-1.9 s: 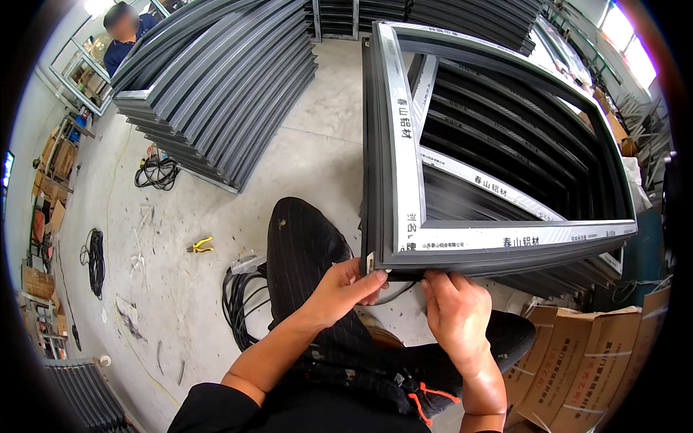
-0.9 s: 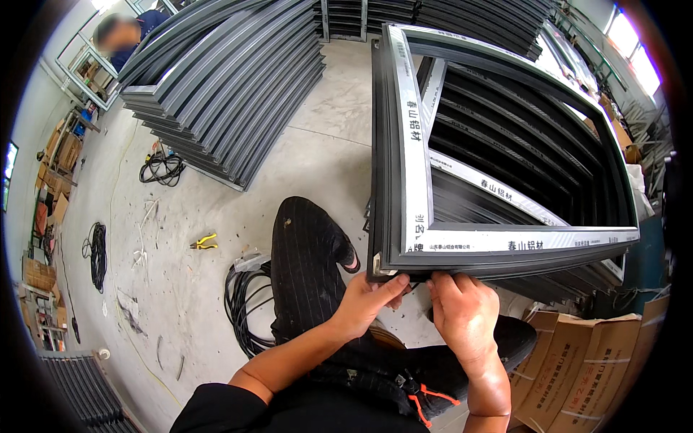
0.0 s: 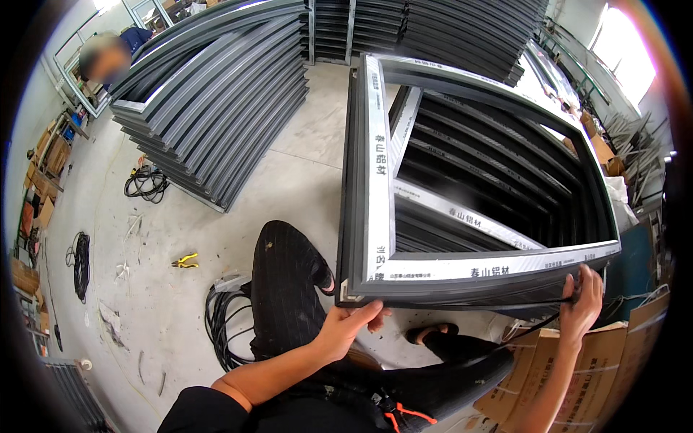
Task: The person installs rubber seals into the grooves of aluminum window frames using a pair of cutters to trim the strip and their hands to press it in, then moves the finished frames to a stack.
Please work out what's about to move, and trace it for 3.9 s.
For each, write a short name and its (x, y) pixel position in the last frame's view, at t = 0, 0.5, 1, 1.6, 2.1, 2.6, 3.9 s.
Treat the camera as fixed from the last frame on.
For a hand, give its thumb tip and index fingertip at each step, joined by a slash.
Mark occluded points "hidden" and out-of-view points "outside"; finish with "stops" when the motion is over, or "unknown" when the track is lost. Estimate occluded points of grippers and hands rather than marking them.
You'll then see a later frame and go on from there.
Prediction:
dark aluminum window frame with white printed tape: (476, 179) (451, 140) (428, 118) (441, 129) (441, 128) (425, 127) (464, 144)
black rubber seal strip: (509, 304) (488, 237) (425, 197) (436, 234) (441, 234) (430, 284) (440, 276)
left hand: (375, 306)/(384, 304) (303, 196)/(314, 211) (291, 120)/(299, 135) (292, 120)/(298, 134) (323, 141)/(325, 156) (328, 147)/(327, 162) (331, 133)/(330, 147)
right hand: (576, 280)/(584, 267) (524, 228)/(533, 233) (468, 203)/(478, 191) (591, 330)/(594, 315) (588, 322)/(596, 308) (581, 304)/(577, 294) (559, 329)/(560, 317)

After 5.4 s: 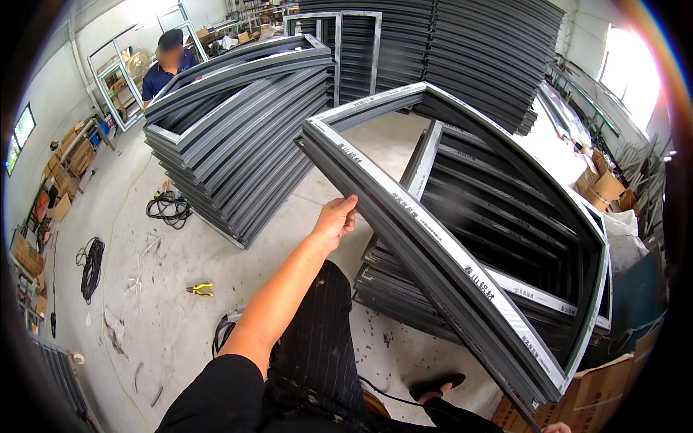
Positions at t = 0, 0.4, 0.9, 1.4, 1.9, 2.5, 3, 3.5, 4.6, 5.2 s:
dark aluminum window frame with white printed tape: (466, 206) (470, 210) (464, 210) (474, 215) (477, 216) (489, 225) (487, 224) (488, 227) (507, 243) (495, 233)
black rubber seal strip: (444, 319) (443, 329) (434, 332) (453, 319) (461, 330) (473, 340) (471, 337) (470, 337) (496, 365) (495, 364)
left hand: (355, 195)/(353, 209) (345, 186)/(343, 195) (350, 195)/(348, 206) (366, 199)/(362, 211) (382, 221)/(376, 228) (413, 260)/(407, 278) (404, 245)/(397, 267) (367, 203)/(354, 224) (452, 298)/(445, 310) (454, 304)/(450, 319)
right hand: (561, 427)/outside outside outside (561, 409)/(554, 409) (564, 400)/(557, 404) (556, 404)/(551, 405) (553, 406)/(550, 406) (548, 409)/(546, 408) (542, 408)/(542, 408) (540, 417)/(550, 408)

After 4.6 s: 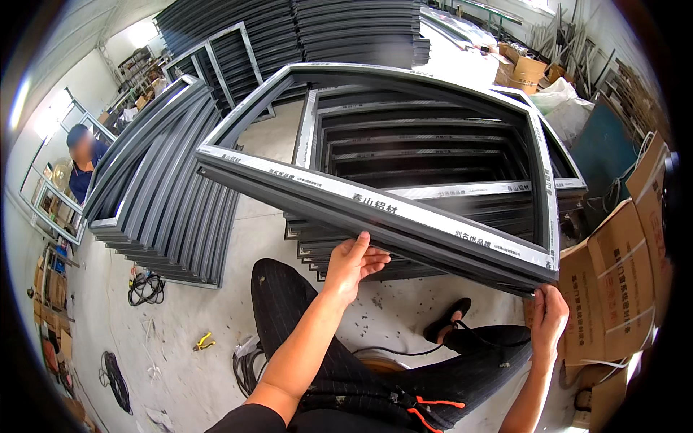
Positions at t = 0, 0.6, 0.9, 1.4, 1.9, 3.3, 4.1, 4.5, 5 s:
dark aluminum window frame with white printed tape: (390, 157) (383, 156) (382, 152) (379, 157) (355, 164) (361, 171) (373, 171) (381, 173) (386, 171)
black rubber seal strip: (455, 273) (459, 273) (462, 264) (437, 279) (368, 304) (365, 326) (371, 339) (378, 349) (366, 350)
left hand: (367, 232)/(373, 246) (376, 237)/(386, 253) (280, 222)/(288, 228) (327, 167)/(330, 162) (294, 222)/(308, 230) (326, 242)/(333, 257) (343, 276)/(350, 290) (349, 301)/(360, 311) (334, 281)/(362, 283)
right hand: (543, 291)/(544, 292) (548, 301)/(551, 287) (540, 258)/(540, 241) (488, 286)/(489, 262) (406, 360)/(397, 349) (395, 382)/(398, 373) (397, 385)/(395, 376) (396, 380)/(396, 371) (487, 235)/(492, 226)

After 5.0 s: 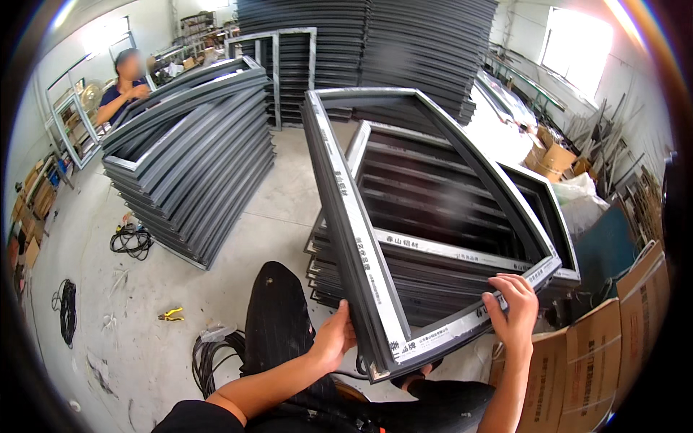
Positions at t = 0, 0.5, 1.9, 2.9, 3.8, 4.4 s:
dark aluminum window frame with white printed tape: (422, 222) (435, 225) (446, 215) (441, 216) (446, 211) (446, 211)
black rubber seal strip: (352, 375) (322, 352) (339, 336) (334, 329) (323, 331) (324, 331)
orange-handled cutters: (375, 428) (375, 428) (375, 428) (382, 426) (360, 353) (355, 353)
left hand: (343, 304)/(366, 314) (329, 285)/(350, 296) (328, 332)/(340, 346) (333, 334)/(340, 348) (325, 334)/(321, 341) (325, 336)/(321, 336)
right hand: (492, 300)/(498, 294) (464, 315)/(469, 334) (480, 284)/(480, 301) (382, 430)/(383, 412) (359, 376)/(367, 347) (365, 369)/(361, 341)

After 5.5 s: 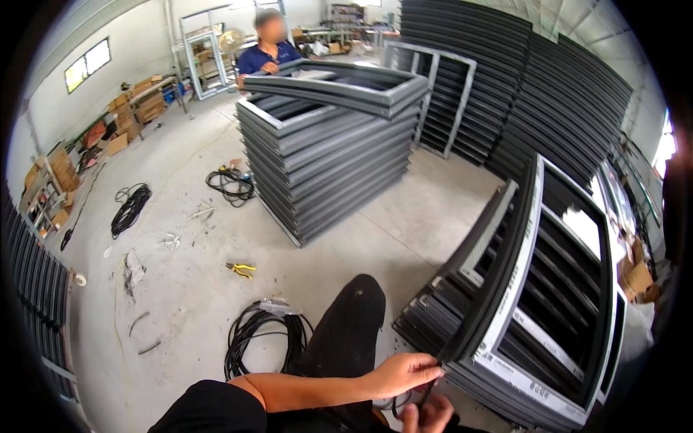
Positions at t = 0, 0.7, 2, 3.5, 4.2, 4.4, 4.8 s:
black rubber seal strip: (427, 392) (426, 370) (432, 387) (450, 378) (486, 381) (490, 378) (503, 382)
left hand: (439, 364)/(439, 375) (462, 324)/(451, 338) (437, 360)/(429, 368) (440, 369)/(440, 380) (419, 307)/(415, 316) (420, 307)/(416, 317) (419, 317)/(418, 326)
right hand: (412, 407)/(436, 392) (411, 403)/(401, 402) (428, 406)/(438, 403) (458, 392)/(464, 382) (511, 421)/(519, 417) stops

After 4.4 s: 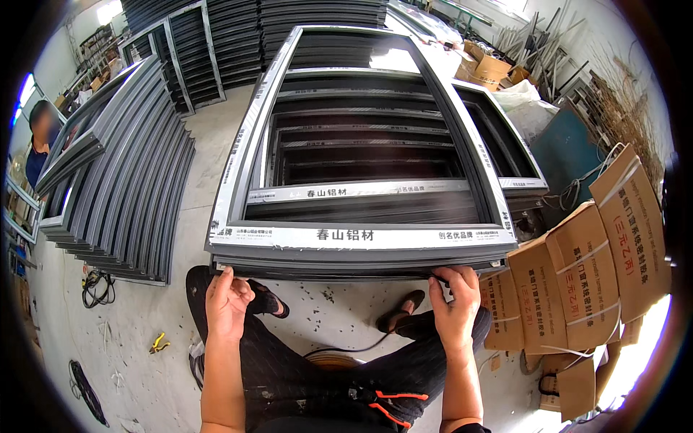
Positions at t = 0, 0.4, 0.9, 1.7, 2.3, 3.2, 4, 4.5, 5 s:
black rubber seal strip: (357, 277) (374, 272) (297, 314) (278, 302) (280, 296) (285, 295) (284, 297) (267, 304) (270, 302)
orange-handled cutters: (388, 404) (388, 404) hidden hidden hidden hidden (280, 355) (290, 337) (287, 336)
left hand: (226, 269)/(233, 281) (229, 281)/(237, 289) (322, 367)/(313, 356) (294, 349)/(285, 338) (271, 325)/(266, 322) (279, 324)/(273, 318) (281, 324)/(274, 319) (261, 333)/(256, 330) (265, 337)/(259, 334)
right hand: (437, 283)/(441, 274) (434, 289)/(437, 280) (333, 361)/(331, 356) (288, 342)/(286, 336) (363, 349)/(362, 332) (362, 357)/(365, 353) (295, 359)/(290, 354) (297, 347)/(299, 340) (294, 342)/(303, 334)

